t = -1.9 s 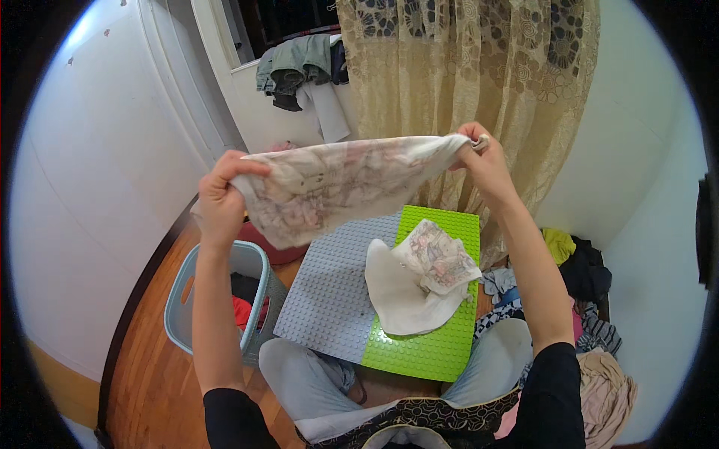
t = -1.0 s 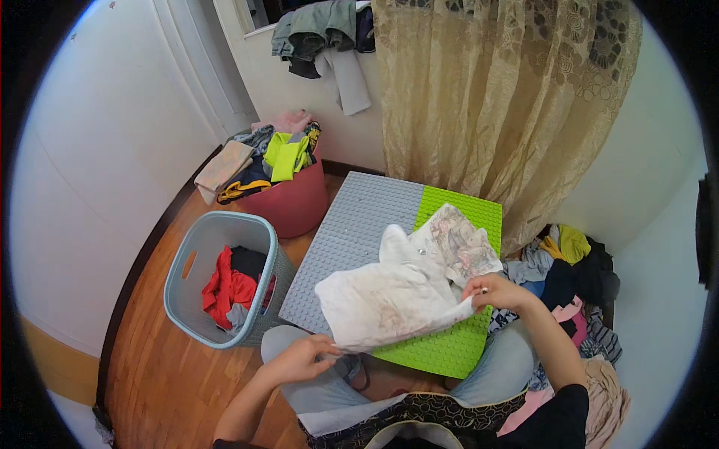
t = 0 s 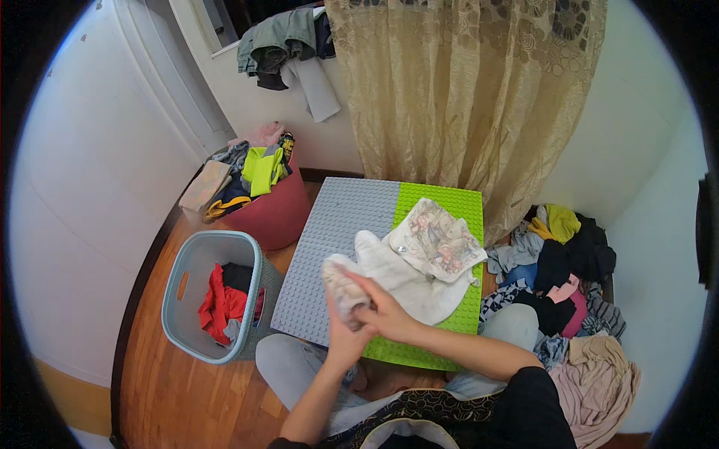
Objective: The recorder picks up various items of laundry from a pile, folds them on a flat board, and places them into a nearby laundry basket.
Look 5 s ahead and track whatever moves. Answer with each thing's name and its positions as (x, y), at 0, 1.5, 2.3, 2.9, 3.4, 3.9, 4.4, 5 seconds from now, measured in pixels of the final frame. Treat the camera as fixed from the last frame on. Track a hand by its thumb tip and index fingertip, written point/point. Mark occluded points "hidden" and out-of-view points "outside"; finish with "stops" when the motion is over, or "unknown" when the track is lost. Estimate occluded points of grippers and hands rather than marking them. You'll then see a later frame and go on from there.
white towel with faded print: (347, 290) (224, 305) stops
white towel with pink print: (425, 260) (406, 275) (400, 291) (404, 263) (405, 268) (404, 269) (403, 289) (390, 284)
left hand: (369, 318)/(339, 284) (371, 299)/(374, 294) (357, 371)/(359, 358) (396, 272)/(393, 253) (395, 287)/(379, 262) (383, 313)/(383, 289) (389, 294)/(389, 273) (403, 295)/(375, 270)
right hand: (362, 310)/(351, 276) (433, 236)/(431, 224) (450, 364)/(451, 360) (410, 260)/(411, 239) (427, 276)/(432, 247) (440, 302)/(439, 295) (413, 311)/(409, 271) (409, 280)/(398, 261)

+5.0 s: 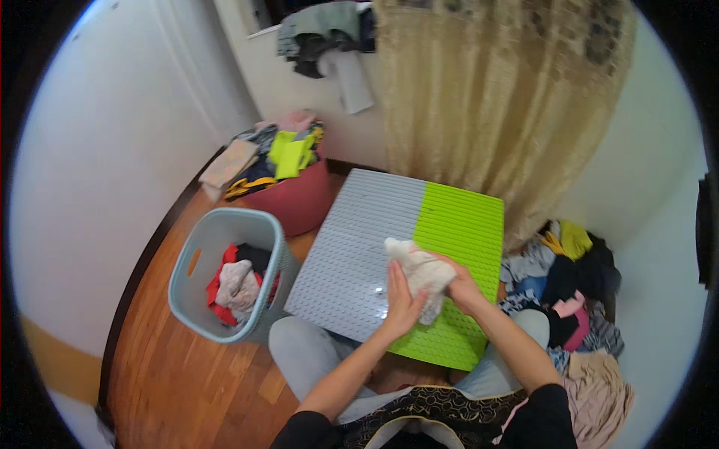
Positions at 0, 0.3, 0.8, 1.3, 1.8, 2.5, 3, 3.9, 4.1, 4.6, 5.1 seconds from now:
white towel with pink print: (421, 275) (409, 296) (252, 257) hidden hidden hidden (265, 269) stops
gray pants with blue truck print: (559, 360) (559, 360) (559, 360) (559, 360) (559, 360) (556, 356) (539, 206) (429, 273) (447, 264) (434, 239) (447, 3)
left hand: (426, 290)/(401, 263) (404, 301)/(397, 285) (255, 258)/(256, 265) (309, 265)/(311, 254) (319, 277)/(316, 276) (335, 268)/(333, 266) (466, 232)/(437, 160) (430, 179)/(424, 175) (412, 255)/(414, 241) (326, 176)/(326, 163) unknown
right hand: (435, 275)/(426, 256) (435, 282)/(424, 269) (430, 293)/(422, 288) (503, 268)/(500, 258) (525, 343)/(550, 332) (579, 338)/(582, 346) (634, 164)/(626, 166) (475, 183)/(453, 172) (489, 185)/(470, 180) (560, 208)/(555, 194) unknown

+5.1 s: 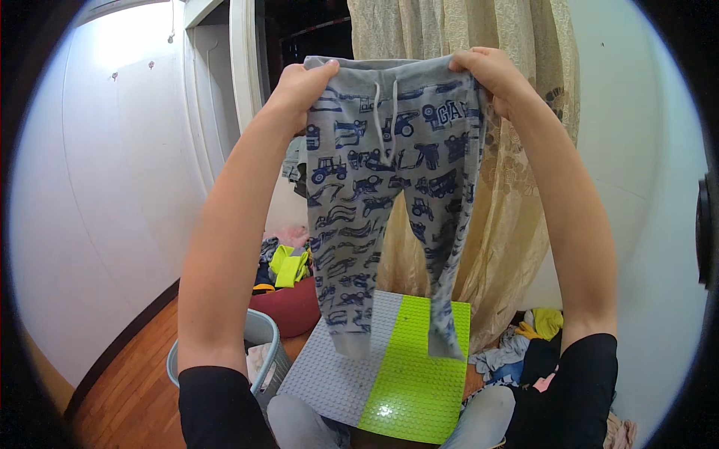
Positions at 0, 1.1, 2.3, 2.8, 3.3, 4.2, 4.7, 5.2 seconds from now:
gray pants with blue truck print: (393, 180) (382, 215) (388, 357) (392, 353) (394, 354) (410, 366) (397, 390) (405, 397)
left hand: (339, 64)/(338, 79) (353, 89)/(346, 77) (371, 310)/(364, 290) (389, 367)/(390, 348) (388, 368)/(389, 352) (367, 372)/(368, 373) (356, 363)/(356, 358) (389, 391)/(377, 371)
right hand: (452, 63)/(455, 67) (393, 103)/(397, 90) (408, 318)/(414, 299) (393, 369)/(396, 351) (392, 395)/(389, 383) (417, 323)/(410, 322) (410, 411)/(407, 404) (412, 391)/(419, 370)

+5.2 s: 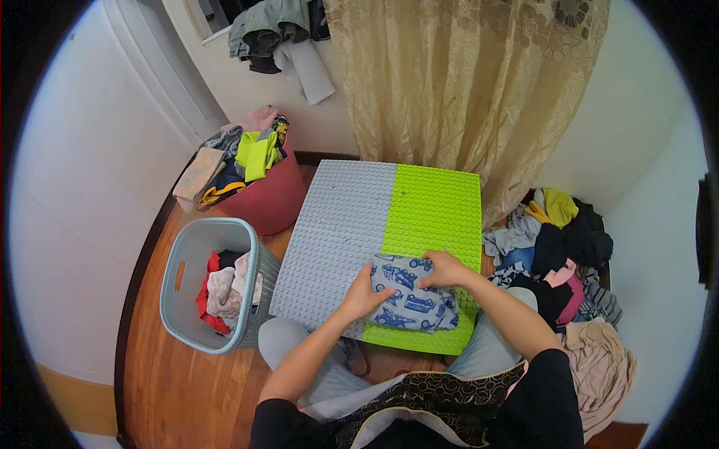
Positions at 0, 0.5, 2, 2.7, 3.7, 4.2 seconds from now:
gray pants with blue truck print: (411, 294) (416, 299) (222, 264) stops
black and gray checkered shorts: (506, 275) (506, 275) (506, 275) (506, 275) (506, 288) (567, 192)
left hand: (392, 291)/(376, 265) (388, 307)/(389, 283) (375, 321)/(368, 286) unknown
right hand: (419, 288)/(424, 260) (434, 278)/(425, 264) (508, 316)/(522, 311) (502, 307)/(508, 310) (503, 298)/(501, 299) (598, 199)/(583, 177)

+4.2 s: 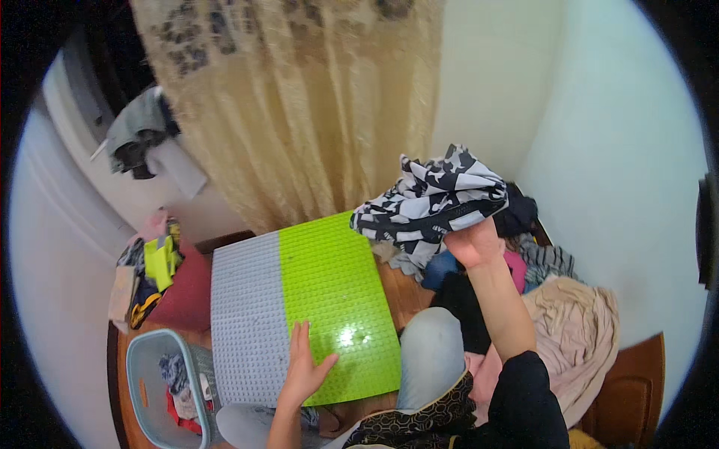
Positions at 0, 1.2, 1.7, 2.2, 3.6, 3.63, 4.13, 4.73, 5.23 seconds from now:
black and gray checkered shorts: (433, 202) (259, 352) (303, 310) (301, 309) (132, 274) (130, 276) (203, 287) (231, 315) (310, 327)
left hand: (334, 360)/(301, 324) (250, 339)/(244, 327) (226, 339)/(215, 328) (290, 322)/(293, 312) (36, 143)/(57, 126) (34, 151)/(53, 130) (81, 194)/(82, 174) (204, 359)/(190, 326) (274, 339)/(269, 324)
right hand: (478, 188)/(452, 173) (291, 351)/(288, 334) (354, 268)/(350, 246) (354, 261)/(350, 253) unknown

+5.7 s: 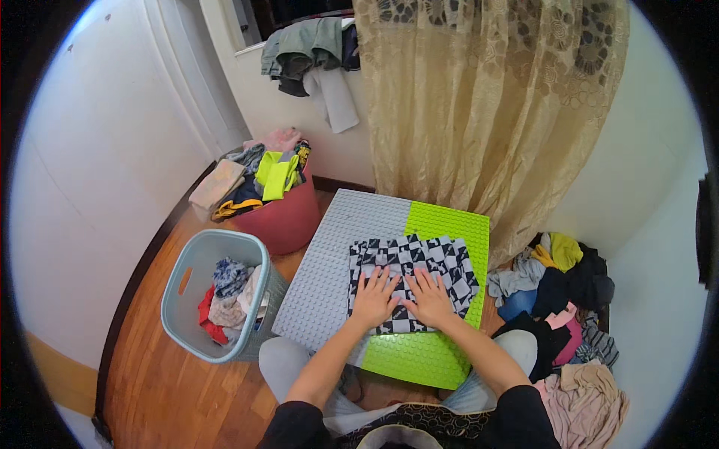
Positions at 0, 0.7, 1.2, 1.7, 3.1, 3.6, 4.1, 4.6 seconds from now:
black and gray checkered shorts: (409, 281) (409, 284) (410, 285) (399, 285) (382, 281) (382, 287) (373, 299) (374, 295)
left hand: (397, 300)/(396, 277) (397, 342)/(394, 309) (428, 345)/(423, 315) (427, 357)/(423, 328) (382, 285)/(389, 282) (374, 282)/(384, 277) (344, 283)/(370, 283) (363, 291)/(345, 289)
right hand: (405, 304)/(410, 277) (423, 320)/(419, 305) (458, 301)/(475, 269) (426, 272)/(431, 265) (379, 334)/(370, 310) (380, 331)/(375, 322) (369, 280)/(364, 275) (373, 268)/(384, 266)

